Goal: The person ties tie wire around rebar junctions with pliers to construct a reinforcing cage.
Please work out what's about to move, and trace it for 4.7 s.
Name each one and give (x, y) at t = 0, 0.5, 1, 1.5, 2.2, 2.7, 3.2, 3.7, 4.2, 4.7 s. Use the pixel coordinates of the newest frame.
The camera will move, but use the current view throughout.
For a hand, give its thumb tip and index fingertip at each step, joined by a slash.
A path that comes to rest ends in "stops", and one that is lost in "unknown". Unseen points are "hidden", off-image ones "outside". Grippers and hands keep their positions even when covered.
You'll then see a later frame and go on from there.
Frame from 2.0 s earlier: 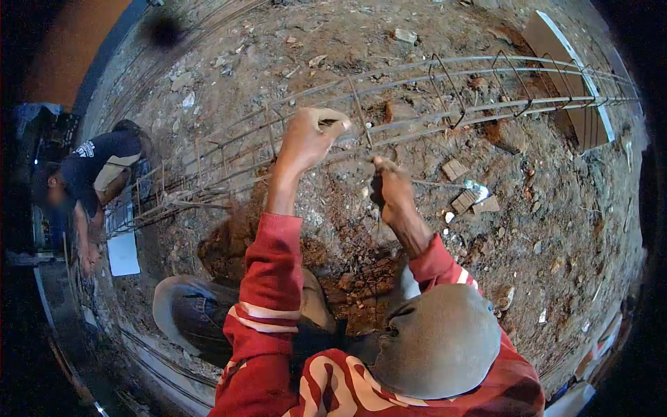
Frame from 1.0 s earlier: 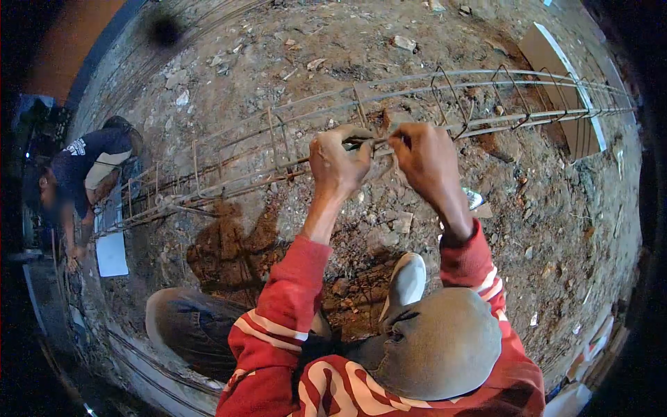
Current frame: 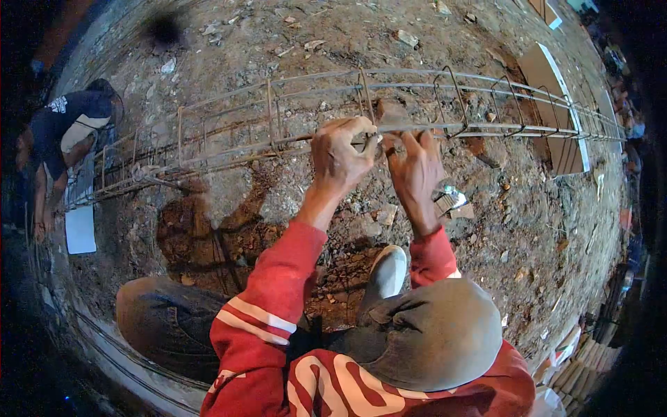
long-handled steel pliers: (158, 178) (158, 178) (158, 178) (132, 173) (312, 146) (433, 144) (406, 140) (381, 156) (389, 163) (405, 171)
thin tie wire: (379, 140) (370, 165) (379, 163) (374, 127) (371, 139) (369, 149) (369, 149) (369, 149) hidden hidden
left hand: (372, 137)/(370, 130) (371, 143)/(373, 134) (380, 144)/(371, 136) (162, 128)/(125, 135) (156, 69)/(144, 69) (368, 92)/(338, 117) (385, 97)/(383, 101) (373, 95)/(363, 102) (366, 94)/(362, 107) (377, 92)/(374, 110)
right hand: (398, 146)/(402, 138) (374, 197)/(375, 184) (386, 176)/(381, 183) (385, 134)/(384, 140) (265, 140)/outside (453, 176)/(440, 146) (418, 175)/(417, 142) (372, 171)/(385, 162) (400, 196)/(412, 181) (413, 214)/(423, 191)

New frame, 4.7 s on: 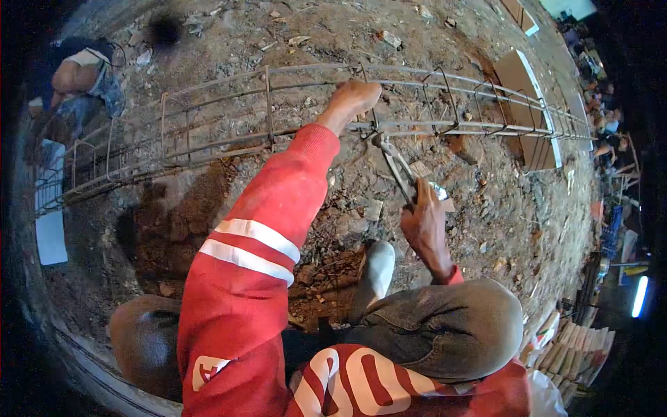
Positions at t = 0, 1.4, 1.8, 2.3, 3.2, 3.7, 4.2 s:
long-handled steel pliers: (396, 167) (393, 183) (412, 183) (406, 178) (416, 187) (417, 170) (426, 178)
left hand: (372, 89)/(366, 106) (373, 90)/(364, 103) (385, 121)/(373, 131) (414, 141)/(419, 145) (393, 132)/(381, 130) (405, 131)/(402, 136) (408, 127)/(396, 132)
right hand: (408, 207)/(416, 186) (373, 217)/(376, 200) (426, 217)/(421, 196) (423, 216)/(422, 193) (419, 206)/(429, 187) (401, 156)/(398, 147) (414, 192)/(419, 180)

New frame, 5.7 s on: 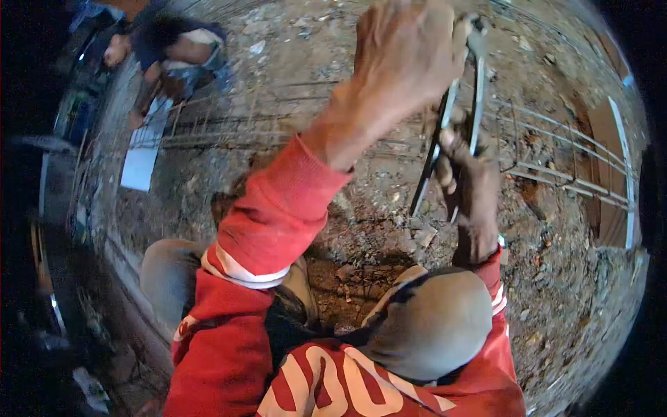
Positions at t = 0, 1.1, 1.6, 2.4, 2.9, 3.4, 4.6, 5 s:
long-handled steel pliers: (456, 115) (487, 182) (420, 148) (459, 160) stops
thin tie wire: hidden (219, 7) outside (374, 157) (371, 171) (335, 143) (331, 138) (328, 134)
left hand: (460, 29)/(440, 37) (220, 14)/(232, 25) (253, 9)/outside (360, 153)/(379, 152) (370, 160)/(370, 168) (327, 130)/(324, 131) (325, 133)/(324, 129) (324, 142)/(318, 141)
right hand: (445, 135)/(440, 119) (458, 149)/(477, 138) (262, 107)/(305, 75) (377, 172)/(375, 176) (374, 188)/(375, 183) (335, 152)/(332, 150) (335, 143)/(344, 146) (337, 125)/(340, 123)

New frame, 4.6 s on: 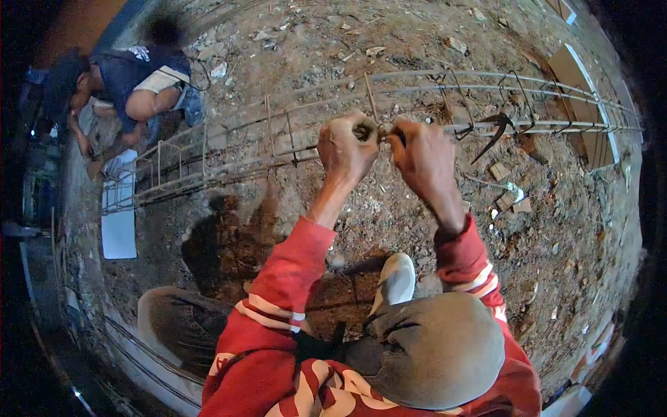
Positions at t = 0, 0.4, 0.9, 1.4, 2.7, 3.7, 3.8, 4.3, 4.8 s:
long-handled steel pliers: (493, 131) (493, 131) (493, 131) (493, 131) (493, 131) (491, 136) (500, 120) (481, 162) (416, 138)
thin tie wire: (382, 134) (378, 132) (388, 144) (385, 157) (388, 174) (391, 151) (394, 147) (394, 146) (399, 151)
left hand: (372, 131)/(369, 127) (381, 140)/(373, 140) (376, 141)/(373, 140) (379, 153)/(378, 145) (382, 149)/(376, 143) (379, 146)/(402, 140) (380, 149)/(403, 143) (392, 148)/(402, 150) (391, 152)/(402, 153)
right hand: (394, 138)/(401, 140) (382, 121)/(380, 118) (398, 153)/(399, 140) (393, 169)/(395, 163) (401, 180)/(393, 183) (501, 111)/(513, 110) (525, 108)/(537, 99) (484, 159)/(470, 146) (442, 152)/(419, 135)

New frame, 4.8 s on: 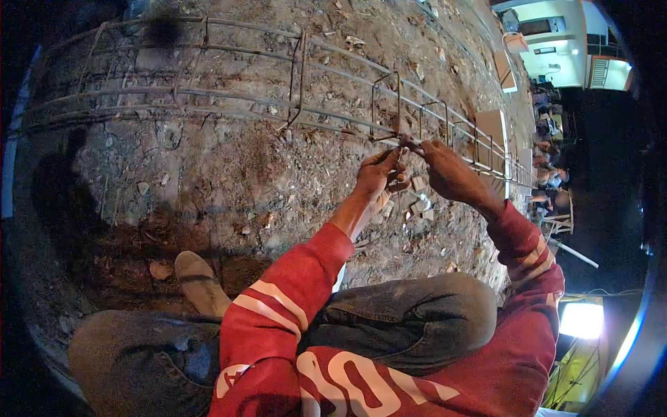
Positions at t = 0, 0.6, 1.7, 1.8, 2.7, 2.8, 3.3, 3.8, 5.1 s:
long-handled steel pliers: (414, 147) (391, 164) (406, 171) (405, 174) (404, 187) (405, 185) (398, 183) (402, 186) (415, 188)
left hand: (394, 151)/(401, 155) (398, 158)/(393, 167) (416, 159)/(414, 161) (418, 159)/(417, 161) (418, 149)/(419, 157) (417, 147)/(420, 155) (422, 149)/(422, 165) (417, 139)/(408, 162) (451, 177)/(440, 179)
right hand: (435, 167)/(422, 147) (375, 173)/(381, 160) (413, 202)/(414, 190) (407, 202)/(411, 193) (403, 222)/(409, 208) (407, 218)/(413, 204) (393, 219)/(394, 212) (397, 215)/(412, 198) (397, 199)/(391, 192)

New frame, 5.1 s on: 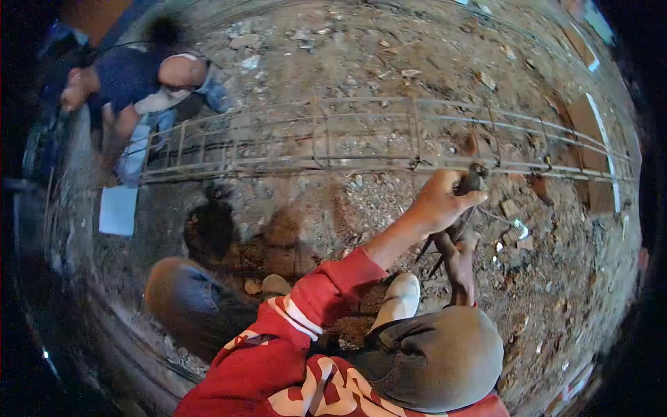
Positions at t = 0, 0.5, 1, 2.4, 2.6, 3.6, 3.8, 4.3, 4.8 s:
long-handled steel pliers: (454, 214) (405, 88) (180, 130) hidden hidden (195, 174) stops
thin tie wire: hidden (473, 66) (406, 49) (241, 148) (288, 184) (327, 168) (328, 165) (327, 164) (333, 155)
left hand: (483, 193)/(475, 198) (463, 46)/(438, 66) (166, 99)/(175, 93) (232, 129)/(243, 124) (272, 161)/(275, 154) (324, 156)/(322, 158) (324, 158)/(319, 155) (326, 155)/(323, 153) (330, 164)/(324, 155)
right hand: (440, 228)/(440, 222) (464, 106)/(448, 86) (413, 82)/(415, 64) (272, 164)/(271, 150) (306, 199)/(305, 197) (332, 169)/(326, 179) (331, 169)/(325, 179) (330, 171)/(324, 177) (345, 144)/(353, 136)

